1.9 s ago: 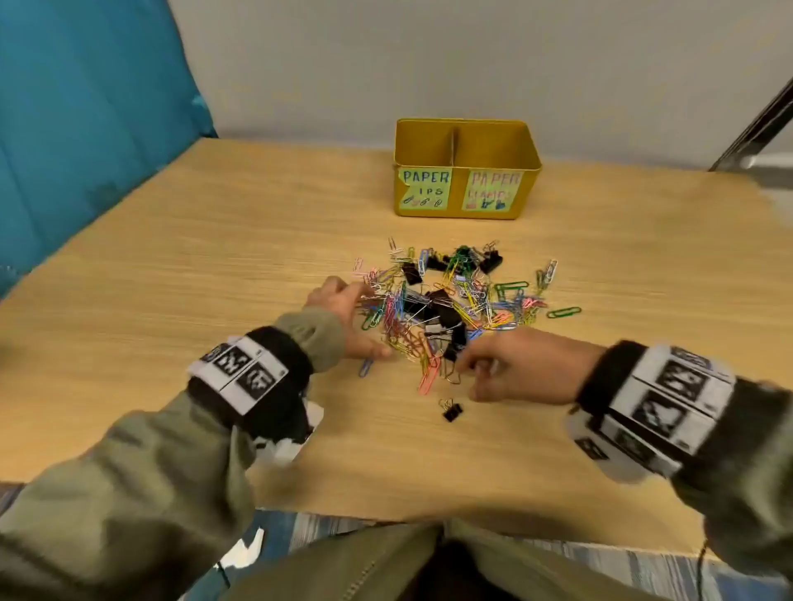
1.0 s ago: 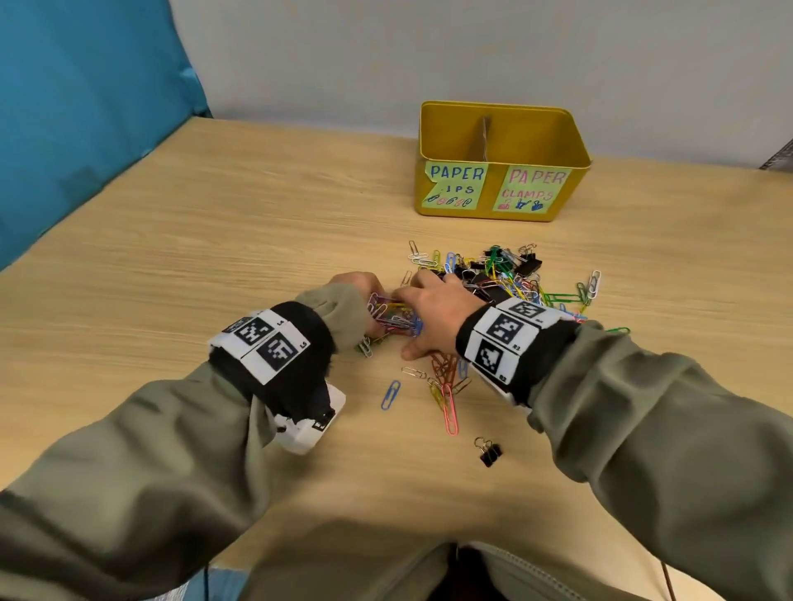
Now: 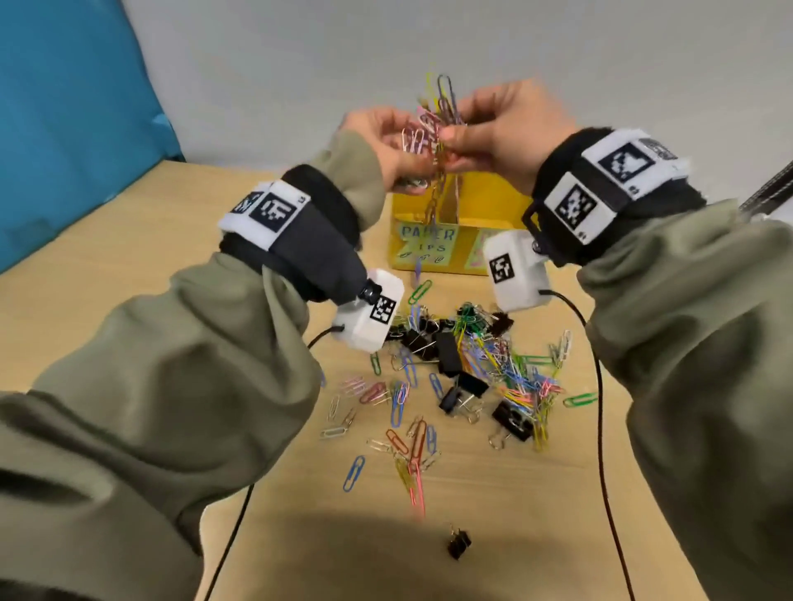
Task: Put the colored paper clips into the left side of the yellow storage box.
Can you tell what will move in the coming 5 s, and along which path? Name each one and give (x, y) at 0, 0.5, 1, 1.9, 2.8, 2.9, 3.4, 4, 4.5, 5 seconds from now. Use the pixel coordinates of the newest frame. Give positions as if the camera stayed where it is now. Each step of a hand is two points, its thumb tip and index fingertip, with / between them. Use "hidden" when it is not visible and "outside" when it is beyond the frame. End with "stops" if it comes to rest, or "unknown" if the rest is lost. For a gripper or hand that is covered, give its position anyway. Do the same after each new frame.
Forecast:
bunch of colored paper clips: (431, 136) (424, 175) (426, 250) hidden hidden hidden hidden hidden hidden hidden
large black binder clip: (447, 352) (447, 352) (447, 352) (447, 352) (447, 352) (447, 352) (407, 385) (378, 297) stops
medium black binder clip: hidden hidden hidden hidden (383, 355) (369, 332) (360, 323) (315, 299) stops
black binder clip: hidden hidden hidden hidden (336, 402) (336, 402) (336, 402) (336, 402) (332, 409) (352, 303)
left hand: (429, 174)/(425, 139) (412, 179)/(417, 156) (394, 364)/(383, 315) (380, 383)/(379, 312) (389, 338)/(387, 334) (369, 319)/(369, 314) (350, 354)/(359, 305) (323, 346)/(322, 290) (358, 407)/(343, 395) (354, 345)/(352, 311)
right hand: (439, 141)/(442, 129) (434, 168)/(415, 156) (433, 237)/(424, 214) (443, 301)/(416, 291) (440, 351)/(406, 328) (439, 350)/(413, 363) (394, 358)/(384, 364) (463, 297)/(439, 296) (446, 323)/(406, 311) (438, 339)/(378, 329)

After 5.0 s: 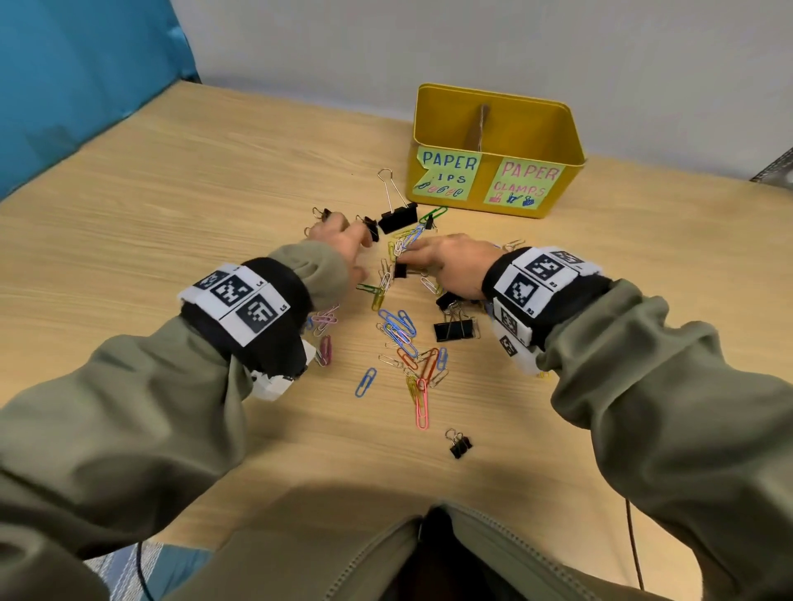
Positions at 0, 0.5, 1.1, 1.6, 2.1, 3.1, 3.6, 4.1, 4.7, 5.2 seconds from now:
small black binder clip: hidden hidden hidden hidden (546, 238) (546, 238) (536, 225) (580, 236) stops
black binder clip: hidden hidden hidden hidden hidden (556, 244) (573, 254) (590, 265) stops
left hand: (370, 268)/(368, 237) (421, 276)/(420, 248) (422, 251)/(422, 227) (426, 281)/(446, 268) (402, 295)/(415, 235) (461, 303)/(482, 250) (534, 305)/(487, 268) (480, 274)/(485, 262) (451, 304)/(465, 263) (430, 311)/(437, 257)
right hand: (452, 268)/(393, 257) (475, 258)/(465, 253) (488, 230)/(463, 220) (521, 258)/(492, 263) (484, 284)/(492, 260) (509, 285)/(538, 240) (547, 250)/(535, 220) (538, 285)/(510, 273) (572, 310)/(543, 274) (498, 294)/(455, 276)

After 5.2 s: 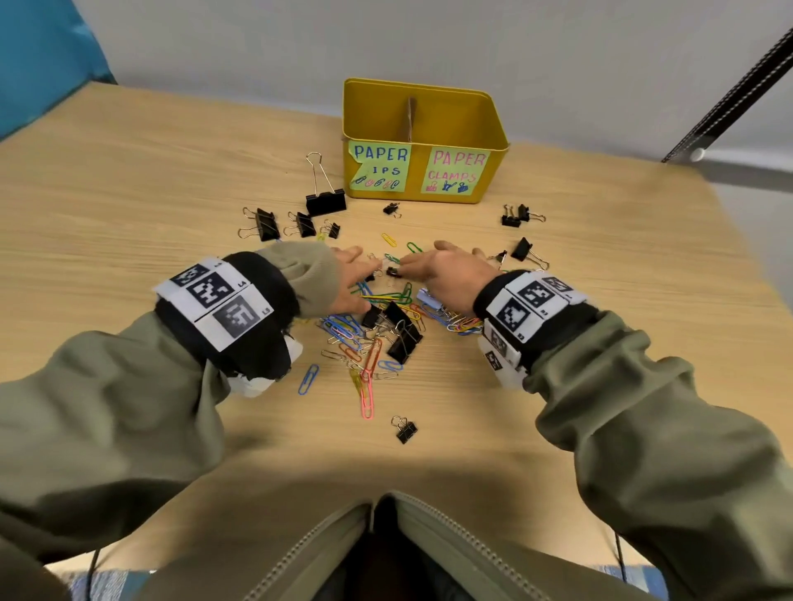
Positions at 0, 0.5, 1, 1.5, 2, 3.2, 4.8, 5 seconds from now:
black binder clip: (396, 316) (396, 316) (396, 316) (396, 316) (377, 317) (446, 371) (501, 411) (501, 411)
left hand: (371, 303)/(376, 250) (354, 282)/(339, 233) (392, 277)/(372, 231) (337, 299)/(312, 265) (343, 311)/(319, 263) (393, 377)/(416, 345) (382, 363)/(379, 358) (380, 343)/(385, 293)
right hand: (436, 281)/(395, 267) (406, 262)/(356, 236) (450, 280)/(422, 278) (380, 258)/(361, 260) (398, 303)/(354, 292) (476, 330)/(437, 348) (527, 369)/(525, 358) (507, 342)/(488, 322)

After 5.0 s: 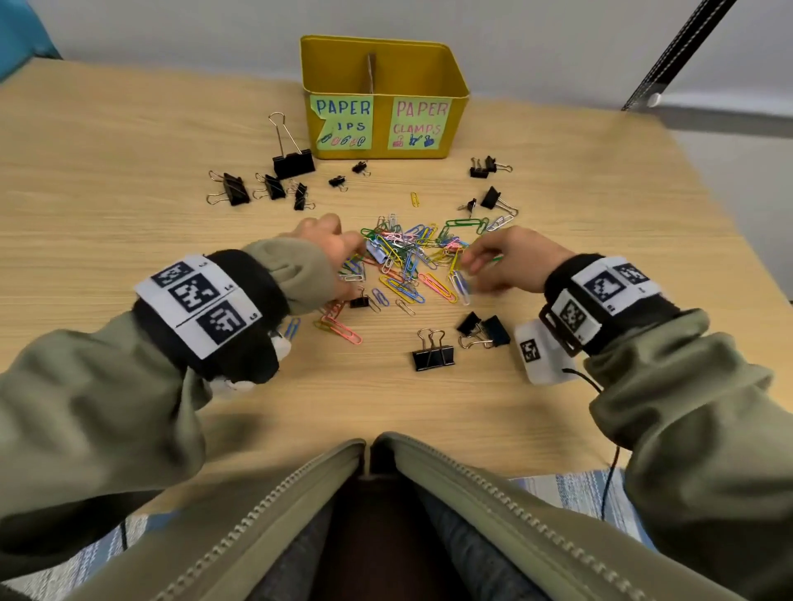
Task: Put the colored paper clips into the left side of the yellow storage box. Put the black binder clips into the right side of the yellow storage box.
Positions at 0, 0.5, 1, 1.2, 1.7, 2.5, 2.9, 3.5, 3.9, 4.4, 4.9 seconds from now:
bunch of colored paper clips: (403, 252) (403, 252) (403, 252) (403, 252) (369, 258) (376, 251) (380, 186) (363, 166) (358, 157) (335, 15) hidden
small black binder clip: (359, 301) (359, 301) (364, 303) (365, 363) (368, 375) stops
pale blue binder clip: (375, 251) (375, 251) (375, 251) (375, 251) hidden hidden (327, 201) (342, 201) (313, 208) (273, 217) (273, 217)
left hand: (358, 292)/(360, 246) (284, 299)/(311, 261) (361, 300)/(364, 285) (366, 341)/(383, 338) (337, 316)/(329, 295) (360, 246)/(354, 231) (346, 191)/(343, 189) (351, 169)/(341, 173) (331, 142)/(322, 145) outside/(322, 8) (297, 198)/(293, 193)
right hand: (481, 283)/(462, 267) (459, 256)/(444, 257) (456, 247)/(434, 250) (438, 245)/(421, 251) (406, 282)/(409, 263) (397, 253)/(389, 241) (410, 175)/(404, 164) (378, 165)/(372, 151) (386, 166)/(380, 153) (340, 3)/outside (335, 149)/(319, 155)

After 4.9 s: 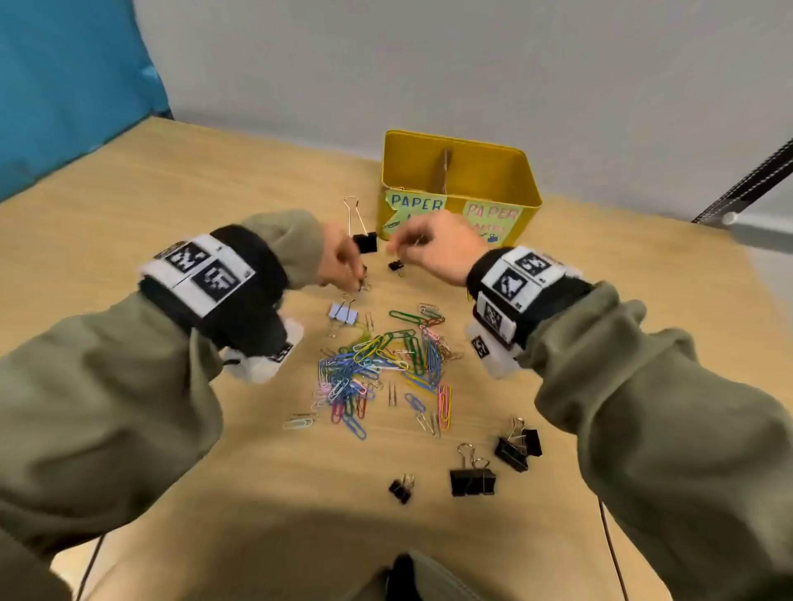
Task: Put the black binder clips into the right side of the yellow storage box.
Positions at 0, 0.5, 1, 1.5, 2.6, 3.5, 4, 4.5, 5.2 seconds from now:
bunch of colored paper clips: (382, 359) (382, 359) (382, 359) (382, 359) (392, 332) hidden hidden hidden hidden
pale blue binder clip: (343, 313) (343, 313) (343, 313) (300, 303) hidden hidden hidden (298, 297) (298, 297)
left hand: (358, 285)/(355, 277) (280, 368)/(283, 332) (333, 396)/(345, 350) (336, 348)/(346, 324) (361, 324)/(362, 313) unknown
right hand: (403, 246)/(387, 248) (390, 309)/(364, 310) (376, 295)/(345, 296) (434, 319)/(416, 320) (430, 332)/(419, 323) unknown

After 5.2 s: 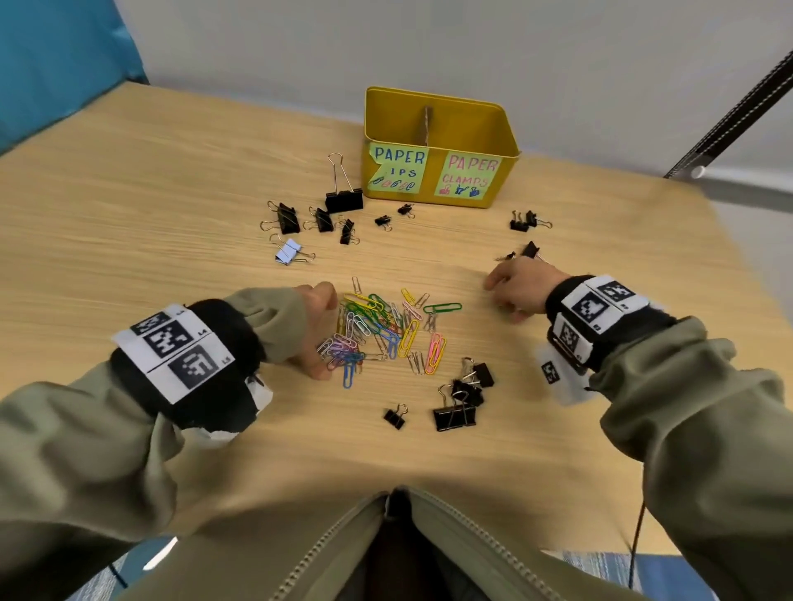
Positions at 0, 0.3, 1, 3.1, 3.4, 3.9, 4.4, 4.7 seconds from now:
left hand: (331, 382)/(328, 312) (361, 353)/(363, 300) (368, 362)/(364, 276) (369, 181)/(382, 176) (351, 306)/(376, 284) (361, 371)/(365, 309) (363, 331)/(357, 316) (366, 305)/(364, 298)
right hand: (499, 292)/(482, 290) (433, 315)/(412, 306) (387, 355)/(398, 288) (412, 184)/(396, 186) (396, 281)/(379, 285) (398, 372)/(402, 312) (388, 327)/(385, 306) (385, 313)/(385, 303)

